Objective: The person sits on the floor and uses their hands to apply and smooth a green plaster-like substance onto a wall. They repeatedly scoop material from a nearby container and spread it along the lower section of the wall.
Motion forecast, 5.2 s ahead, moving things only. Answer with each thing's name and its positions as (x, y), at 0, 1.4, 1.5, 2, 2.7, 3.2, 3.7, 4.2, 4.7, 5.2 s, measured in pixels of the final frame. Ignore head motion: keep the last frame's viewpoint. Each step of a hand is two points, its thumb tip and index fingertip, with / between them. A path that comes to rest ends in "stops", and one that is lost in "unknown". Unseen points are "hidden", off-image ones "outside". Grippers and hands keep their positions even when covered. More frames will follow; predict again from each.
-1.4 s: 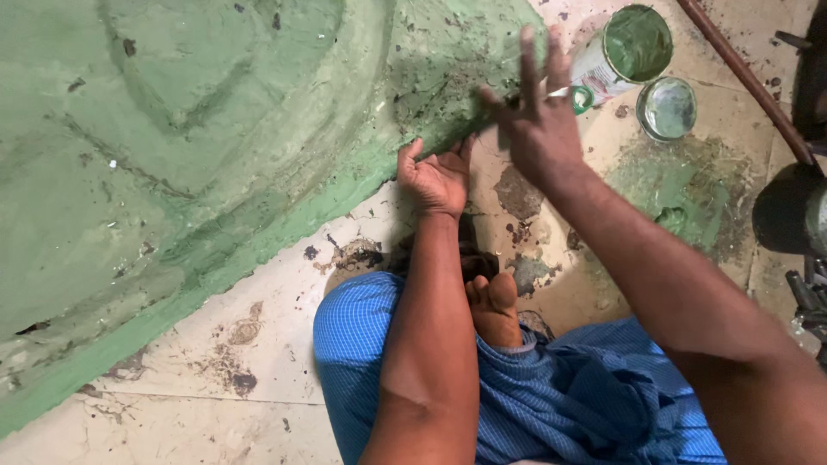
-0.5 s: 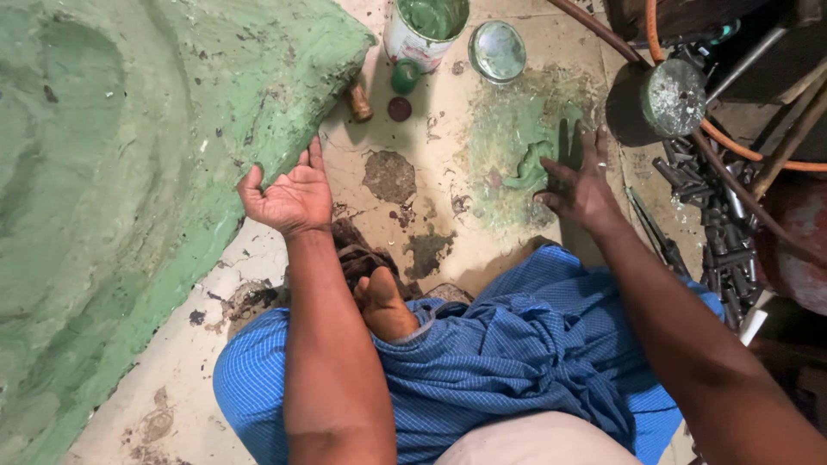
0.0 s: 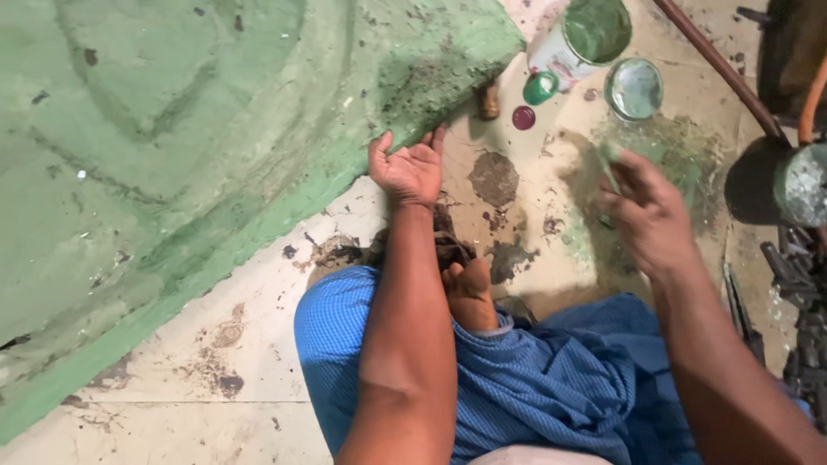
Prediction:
dab of green putty: (610, 152) (338, 117) (357, 101) hidden hidden hidden hidden hidden hidden hidden
dab of green putty: hidden hidden hidden hidden (634, 199) (619, 218) (420, 64) (428, 76) (435, 56) (419, 57)
left hand: (384, 134)/(405, 111) (337, 159)/(398, 101) (336, 157)/(382, 99) (337, 146)/(387, 101) (357, 131)/(397, 97) (351, 133)/(395, 98) (338, 139)/(381, 98) (339, 139)/(379, 102) (328, 155)/(381, 106) (328, 157)/(376, 105)
right hand: (610, 204)/(616, 160) (388, 143)/(357, 115) (398, 139)/(373, 102) (462, 121)/(422, 72) (615, 251)/(640, 198) (622, 241)/(623, 212) (458, 102)/(417, 74) (479, 118)/(430, 79) (462, 127)/(421, 62) (453, 123)/(413, 55)

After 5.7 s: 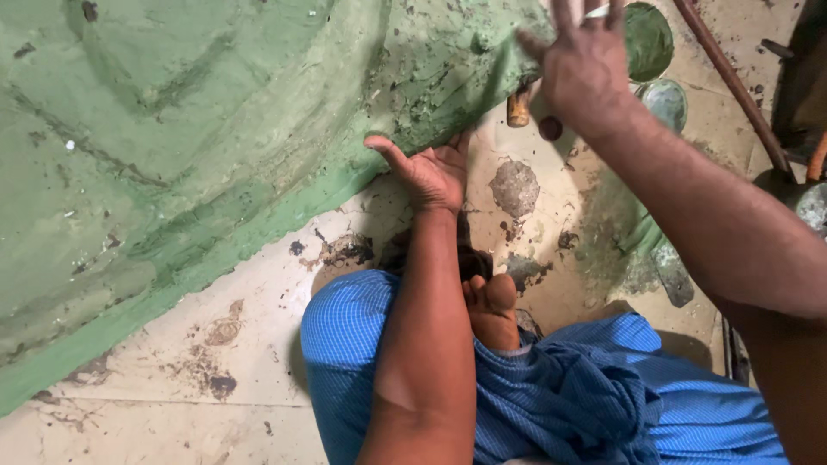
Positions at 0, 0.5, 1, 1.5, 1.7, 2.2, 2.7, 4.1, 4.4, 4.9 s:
left hand: (368, 146)/(413, 98) (368, 145)/(419, 94) (366, 144)/(423, 94) (363, 148)/(421, 95) (363, 157)/(418, 96) (360, 151)/(425, 110) (360, 151)/(416, 97) stops
right hand: (545, 96)/(514, 25) (486, 106)/(426, 87) (490, 122)/(444, 77) (464, 135)/(419, 100) (434, 156)/(404, 133) (493, 133)/(438, 104) (509, 128)/(448, 102) (517, 45)/outside (535, 29)/(511, 11) (507, 70)/(491, 5)

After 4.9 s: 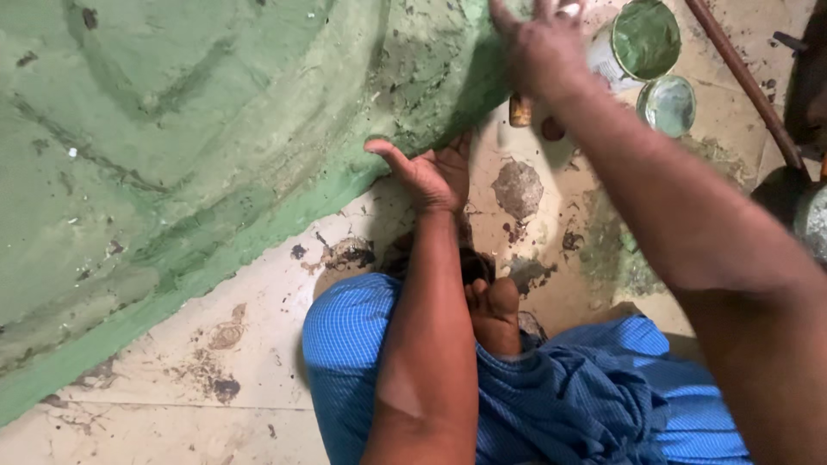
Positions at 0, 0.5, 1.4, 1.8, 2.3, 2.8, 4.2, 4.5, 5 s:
dab of green putty: hidden hidden hidden hidden (648, 242) (635, 229) (511, 49) (473, 52) (394, 80)
left hand: (368, 153)/(420, 100) (370, 151)/(419, 104) (369, 154)/(418, 107) (368, 145)/(419, 102) (386, 140)/(427, 90) (383, 143)/(421, 102) (376, 147)/(422, 103) (373, 148)/(422, 98) (368, 146)/(423, 95)
right hand: (510, 70)/(494, 6) (537, 86)/(516, 15) (530, 108)/(489, 85) (554, 162)/(520, 131) (679, 251)/(693, 225) (641, 252)/(639, 227) (511, 96)/(529, 33) (504, 111)/(476, 45) (433, 103)/(404, 77)

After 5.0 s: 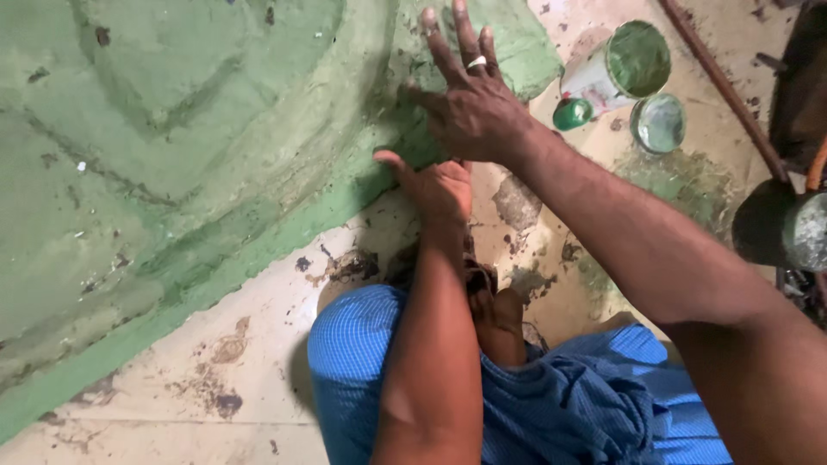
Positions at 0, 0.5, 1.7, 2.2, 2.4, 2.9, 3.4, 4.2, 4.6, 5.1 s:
left hand: (377, 154)/(430, 105) (375, 161)/(413, 111) (378, 173)/(414, 128) (362, 169)/(446, 119) (378, 171)/(411, 131) (369, 172)/(418, 120) (368, 170)/(422, 133) (368, 163)/(424, 111) (369, 173)/(418, 115) (371, 172)/(417, 118)
right hand: (441, 113)/(413, 88) (425, 125)/(407, 98) (422, 148)/(397, 129) (382, 160)/(398, 109) (388, 175)/(376, 154) (406, 146)/(394, 120) (407, 137)/(414, 138) (450, 124)/(395, 100) (441, 148)/(420, 101) (534, 102)/(495, 46)

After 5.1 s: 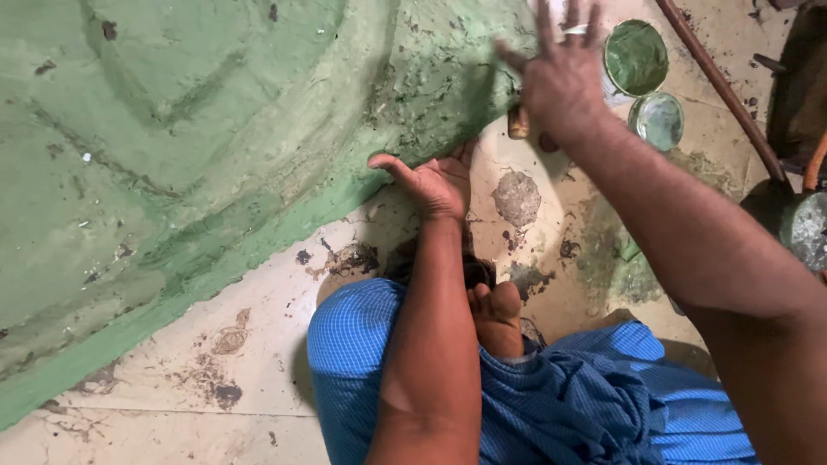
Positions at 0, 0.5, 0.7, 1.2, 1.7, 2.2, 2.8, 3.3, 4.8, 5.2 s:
right hand: (533, 96)/(495, 40) (530, 98)/(519, 32) (510, 115)/(483, 76) (529, 115)/(492, 83) (532, 103)/(519, 50) (511, 127)/(480, 43) (463, 78)/(403, 54) (450, 77)/(408, 53) (522, 109)/(493, 81) (533, 121)/(483, 106)

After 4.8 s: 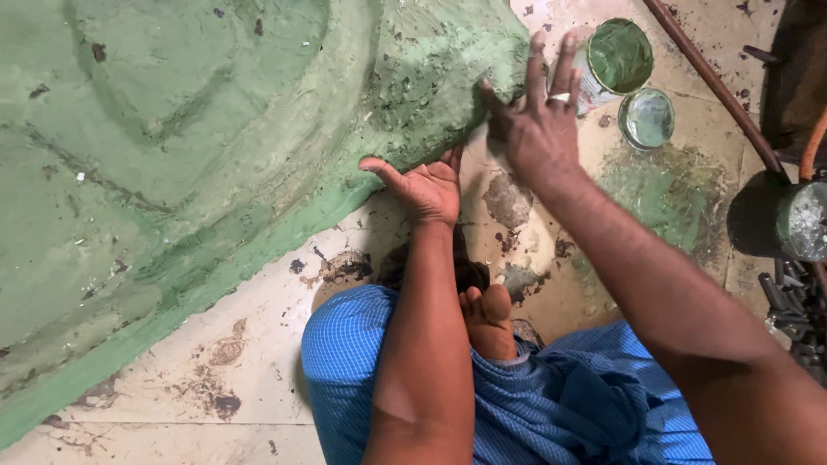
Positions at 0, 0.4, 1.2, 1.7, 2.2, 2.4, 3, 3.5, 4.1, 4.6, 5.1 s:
dab of green putty: hidden hidden hidden hidden hidden hidden (648, 238) (605, 182) (491, 87) (472, 94) (455, 88)
left hand: (364, 170)/(404, 125) (366, 168)/(410, 126) (360, 164)/(411, 121) (358, 163)/(405, 119) (362, 164)/(408, 120) (367, 155)/(408, 113) (378, 151)/(410, 109) (370, 152)/(412, 112) (361, 150)/(406, 110) (355, 161)/(400, 112) (352, 169)/(398, 119)
right hand: (505, 110)/(474, 84) (517, 121)/(466, 110) (510, 91)/(569, 18) (526, 122)/(493, 77) (511, 131)/(480, 116) (567, 218)/(557, 184) (636, 273)/(650, 243) (614, 243)/(608, 195) (508, 114)/(494, 101) (505, 145)/(477, 90) (505, 129)/(455, 84)

